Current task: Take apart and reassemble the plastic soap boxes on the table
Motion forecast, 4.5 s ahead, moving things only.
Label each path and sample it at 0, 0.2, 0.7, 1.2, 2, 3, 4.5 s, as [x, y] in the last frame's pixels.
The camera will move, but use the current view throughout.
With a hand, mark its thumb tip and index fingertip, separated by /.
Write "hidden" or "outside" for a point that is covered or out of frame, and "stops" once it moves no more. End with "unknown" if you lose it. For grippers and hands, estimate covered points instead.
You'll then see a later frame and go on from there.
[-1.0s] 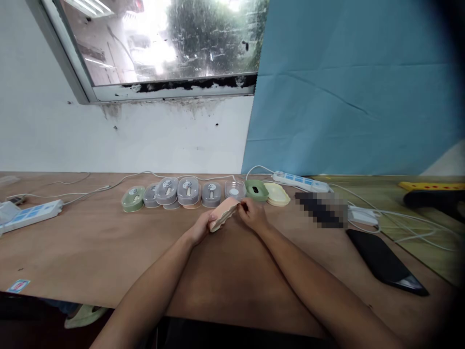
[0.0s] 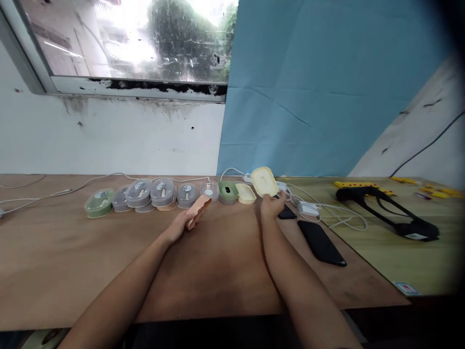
peach soap box body: [198, 208] [199, 209] [200, 208] [200, 207] [198, 210] [196, 208] [191, 198]
cream soap box tray: [264, 182] [250, 184] [244, 187] [245, 188] stops
left hand: [194, 212]/[201, 208] [195, 213]/[201, 208] [196, 213]/[203, 210] [196, 212]/[201, 209] [192, 210]/[200, 207] [188, 206]/[200, 206] [184, 213]/[191, 202]
right hand: [269, 197]/[282, 191] [258, 196]/[270, 190] [252, 197]/[257, 192] [250, 196]/[250, 193] [251, 197]/[250, 194] [243, 198]/[245, 197] [199, 221]/[193, 217]

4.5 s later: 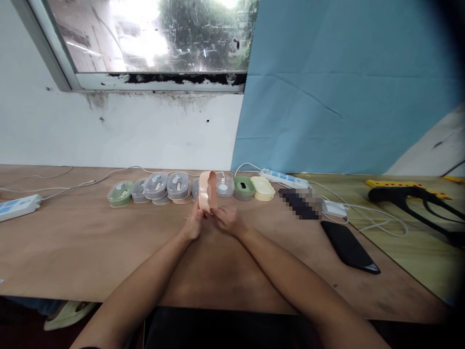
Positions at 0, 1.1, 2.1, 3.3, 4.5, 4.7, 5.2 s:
peach soap box body: [207, 192] [250, 180] [244, 181] stops
gray soap box body: [195, 191] [195, 191] [195, 191] [203, 190] [207, 203] [210, 205] [206, 214]
clear soap box lid: [202, 185] [202, 185] [202, 185] [202, 185] [208, 198] stops
left hand: [201, 206]/[207, 196] [190, 195]/[185, 184] [210, 207]/[207, 192] [210, 209]/[208, 192] [214, 210]/[211, 205] [216, 213]/[215, 207] [200, 200]/[200, 201]
right hand: [214, 215]/[209, 211] [254, 189]/[255, 182] [247, 188]/[249, 183] [251, 187]/[256, 180] [233, 198]/[231, 194] [232, 200]/[230, 194] [221, 204]/[218, 196]

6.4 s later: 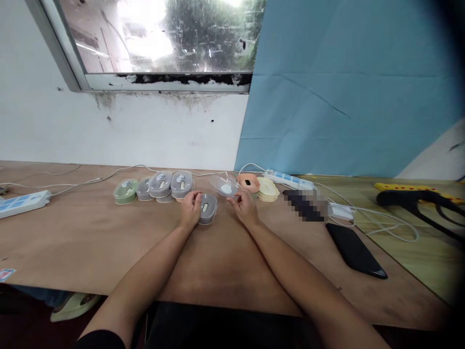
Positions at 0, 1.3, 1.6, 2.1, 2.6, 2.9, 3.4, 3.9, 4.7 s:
gray soap box body: [207, 208] [209, 208] [209, 209] [209, 209] [208, 209] [209, 208] [208, 206] [211, 200] [212, 198]
left hand: [199, 194]/[202, 193] [206, 199]/[208, 198] [206, 199]/[208, 198] [206, 199]/[208, 198] [208, 200]/[209, 201] [213, 204]/[213, 204] [214, 219]/[211, 202] [214, 208]/[212, 198] [210, 204]/[210, 200]
right hand: [229, 199]/[234, 196] [227, 192]/[222, 188] [227, 192]/[221, 186] [227, 192]/[221, 187] [226, 194]/[219, 187] [225, 195]/[219, 188] [222, 199]/[217, 196] [224, 198]/[220, 191] [229, 200]/[223, 199]

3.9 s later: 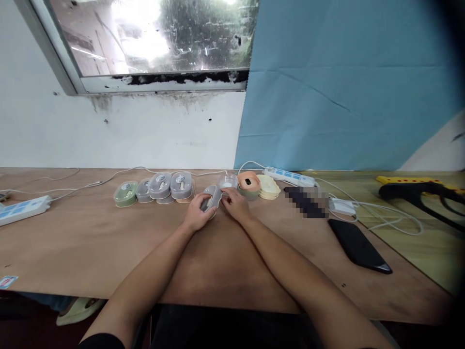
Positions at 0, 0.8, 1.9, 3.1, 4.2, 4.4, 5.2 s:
gray soap box body: [211, 200] [213, 197] [214, 203] [215, 204] [210, 197] [209, 184] [249, 175]
cream soap box tray: hidden [218, 210] [282, 174] [270, 182] stops
left hand: [215, 208]/[212, 197] [210, 204]/[211, 200] [211, 206]/[211, 202] [213, 207]/[212, 203] [201, 197]/[206, 193] [205, 200]/[206, 190] [218, 208]/[219, 205]
right hand: [224, 197]/[220, 190] [229, 199]/[224, 198] [285, 189]/[278, 193] [282, 189]/[279, 191] [207, 219]/[208, 210] [222, 205]/[216, 201] [250, 187]/[247, 178]

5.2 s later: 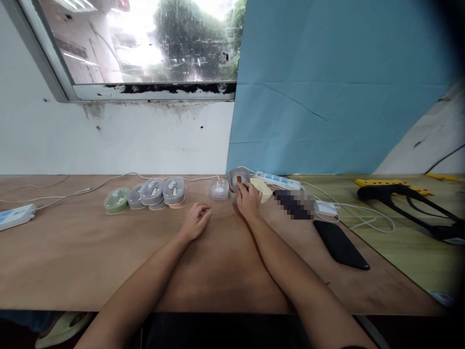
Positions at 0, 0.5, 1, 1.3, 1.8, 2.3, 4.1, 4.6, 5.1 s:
black smartphone: [341, 244] [341, 244] [343, 245] [311, 242] [196, 251] [176, 248] [80, 265] [87, 264] [87, 264]
left hand: [210, 213]/[211, 209] [210, 214]/[212, 212] [213, 216]/[214, 213] [214, 217]/[216, 211] [207, 209]/[207, 202] [210, 237]/[206, 230] [128, 245]/[123, 243] [220, 236]/[219, 227] [210, 219]/[208, 213]
right hand: [240, 192]/[237, 183] [260, 190]/[260, 182] [305, 222]/[320, 218] [297, 231]/[308, 222] [220, 216]/[225, 205] [228, 212]/[229, 207] [229, 209]/[228, 205] [236, 203]/[233, 201] [232, 199]/[231, 192]

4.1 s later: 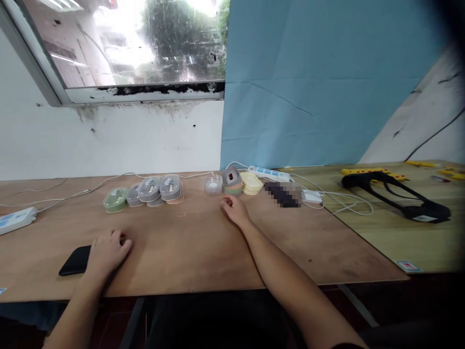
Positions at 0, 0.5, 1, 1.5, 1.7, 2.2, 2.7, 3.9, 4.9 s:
cream soap box tray: [251, 180] [251, 180] [251, 180] [250, 179] [249, 179] [256, 177] [212, 182] [206, 208] [258, 175]
left hand: [129, 239]/[124, 238] [215, 227]/[213, 219] [205, 212]/[204, 206] [206, 214]/[204, 211] [207, 217]/[205, 211] [208, 219]/[205, 213] [206, 210]/[190, 189] [194, 202]/[197, 198] [191, 199]/[190, 194]
right hand: [223, 202]/[222, 199] [230, 196]/[227, 194] [226, 192]/[225, 186] [256, 185]/[259, 179] [252, 186]/[257, 181] [256, 184]/[257, 183] [223, 198]/[225, 194] [215, 201]/[215, 200] [266, 179]/[274, 177]

